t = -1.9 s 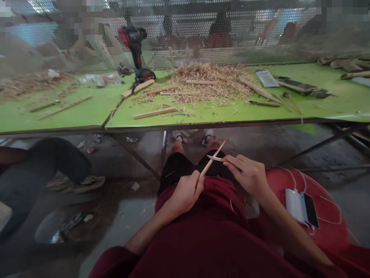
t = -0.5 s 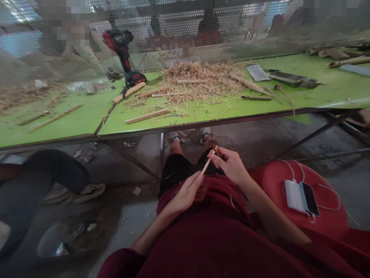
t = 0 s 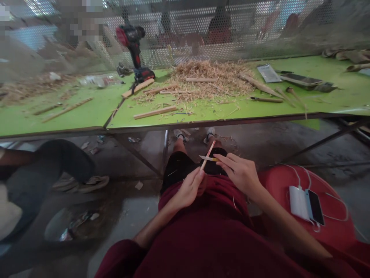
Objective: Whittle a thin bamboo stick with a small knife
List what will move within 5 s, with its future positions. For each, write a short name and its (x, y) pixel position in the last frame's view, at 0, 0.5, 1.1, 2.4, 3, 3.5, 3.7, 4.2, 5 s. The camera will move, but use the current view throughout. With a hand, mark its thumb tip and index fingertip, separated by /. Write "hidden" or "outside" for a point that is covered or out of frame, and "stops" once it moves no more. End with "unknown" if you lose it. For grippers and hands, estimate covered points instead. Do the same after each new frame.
thin bamboo stick: (206, 158) (212, 165) (205, 159) (217, 172) (210, 162) (208, 162) (208, 161) (209, 160) (211, 164)
small knife with yellow handle: (213, 160) (251, 135) (213, 157) (256, 133) (225, 156) (216, 161) (223, 156) (227, 151) (226, 159)
left hand: (208, 170)/(200, 179) (211, 175)/(205, 186) (205, 167)/(199, 178) (211, 181)/(204, 191) (208, 172)/(200, 183) (206, 170)/(201, 182) (205, 169)/(201, 182) (205, 169)/(201, 181) (207, 175)/(202, 185)
right hand: (218, 162)/(211, 155) (251, 138)/(245, 138) (216, 158)/(213, 158) (257, 135)/(254, 134) (226, 157)/(222, 156) (218, 163)/(217, 161) (225, 157)/(223, 155) (228, 153)/(227, 149) (229, 160)/(226, 159)

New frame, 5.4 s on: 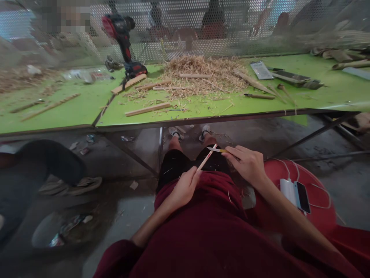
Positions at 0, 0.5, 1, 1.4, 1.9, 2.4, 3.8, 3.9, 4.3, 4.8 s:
thin bamboo stick: (205, 160) (205, 160) (206, 161) (206, 160) (209, 168) (206, 163) (204, 164) (204, 163) (201, 161) (201, 158)
small knife with yellow handle: (221, 151) (226, 147) (219, 158) (221, 153) (256, 135) hidden (228, 155) (217, 160) (208, 162) (222, 152)
right hand: (224, 152)/(222, 149) (231, 144)/(231, 143) (221, 159)/(218, 157) (223, 155)/(222, 151) (254, 135)/(251, 136) unknown

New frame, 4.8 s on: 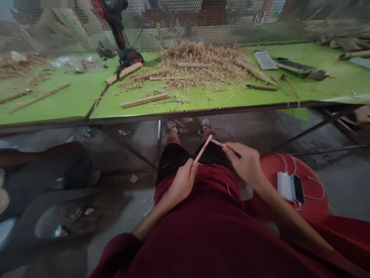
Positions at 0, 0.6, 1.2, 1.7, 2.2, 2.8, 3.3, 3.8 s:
thin bamboo stick: (201, 151) (201, 153) (196, 149) (200, 148) (191, 146) (187, 145) stops
small knife with yellow handle: (223, 145) (207, 154) (224, 144) (203, 154) (196, 142) (193, 141) (190, 140) (194, 141)
left hand: (196, 162)/(193, 172) (197, 162)/(193, 171) (194, 160)/(190, 170) (199, 158)/(193, 170) (191, 147)/(189, 160) (189, 145)/(187, 158) (186, 149)/(184, 161) (188, 151)/(186, 163)
right hand: (226, 146)/(220, 144) (208, 155)/(207, 152) (229, 141)/(222, 140) (204, 154)/(204, 153) (197, 137)/(198, 142) (194, 137)/(195, 141) (195, 138)/(192, 141) (198, 138)/(198, 141)

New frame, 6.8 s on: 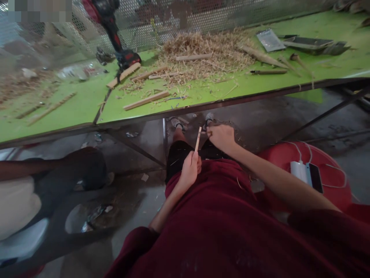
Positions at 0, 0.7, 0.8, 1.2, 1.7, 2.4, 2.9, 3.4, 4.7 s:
thin bamboo stick: (197, 143) (188, 145) (189, 146) (195, 141) (194, 146) (197, 143) (195, 141) (202, 145) (195, 142)
small knife with yellow handle: (206, 131) (193, 140) (196, 132) (203, 133) (202, 136) (201, 141) (198, 139) hidden (197, 137)
left hand: (199, 147)/(195, 160) (192, 145)/(188, 156) (195, 147)/(190, 159) (199, 145)/(195, 159) stops
right hand: (211, 129)/(210, 132) (197, 135)/(198, 137) (201, 129)/(203, 130) (208, 130)/(208, 132) unknown

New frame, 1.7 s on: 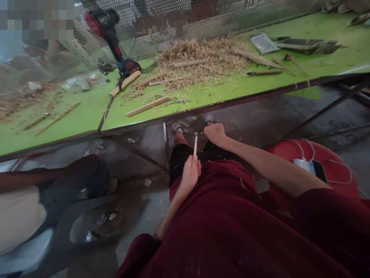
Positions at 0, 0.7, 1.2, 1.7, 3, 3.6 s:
thin bamboo stick: (195, 148) (199, 144) (197, 143) (203, 146) (196, 144) (198, 146)

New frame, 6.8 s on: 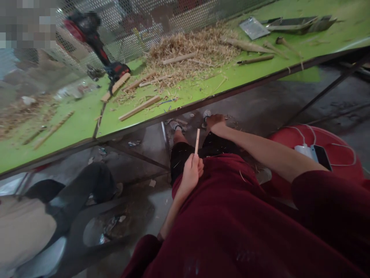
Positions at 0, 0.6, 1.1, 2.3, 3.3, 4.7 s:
thin bamboo stick: (197, 144) (192, 138) (187, 143) (187, 142) (188, 144) (193, 147)
small knife with yellow handle: (205, 124) (197, 137) (194, 127) (191, 131) (192, 135) (197, 138)
left hand: (199, 149)/(194, 161) (196, 145)/(194, 158) (191, 147)/(190, 159) (190, 146)/(190, 157) (191, 147)/(190, 159) (195, 152)/(194, 160)
right hand: (210, 123)/(212, 123) (198, 130)/(201, 135) (197, 125)/(198, 128) (196, 130)/(196, 131) (198, 131)/(198, 132) (202, 135)/(201, 137)

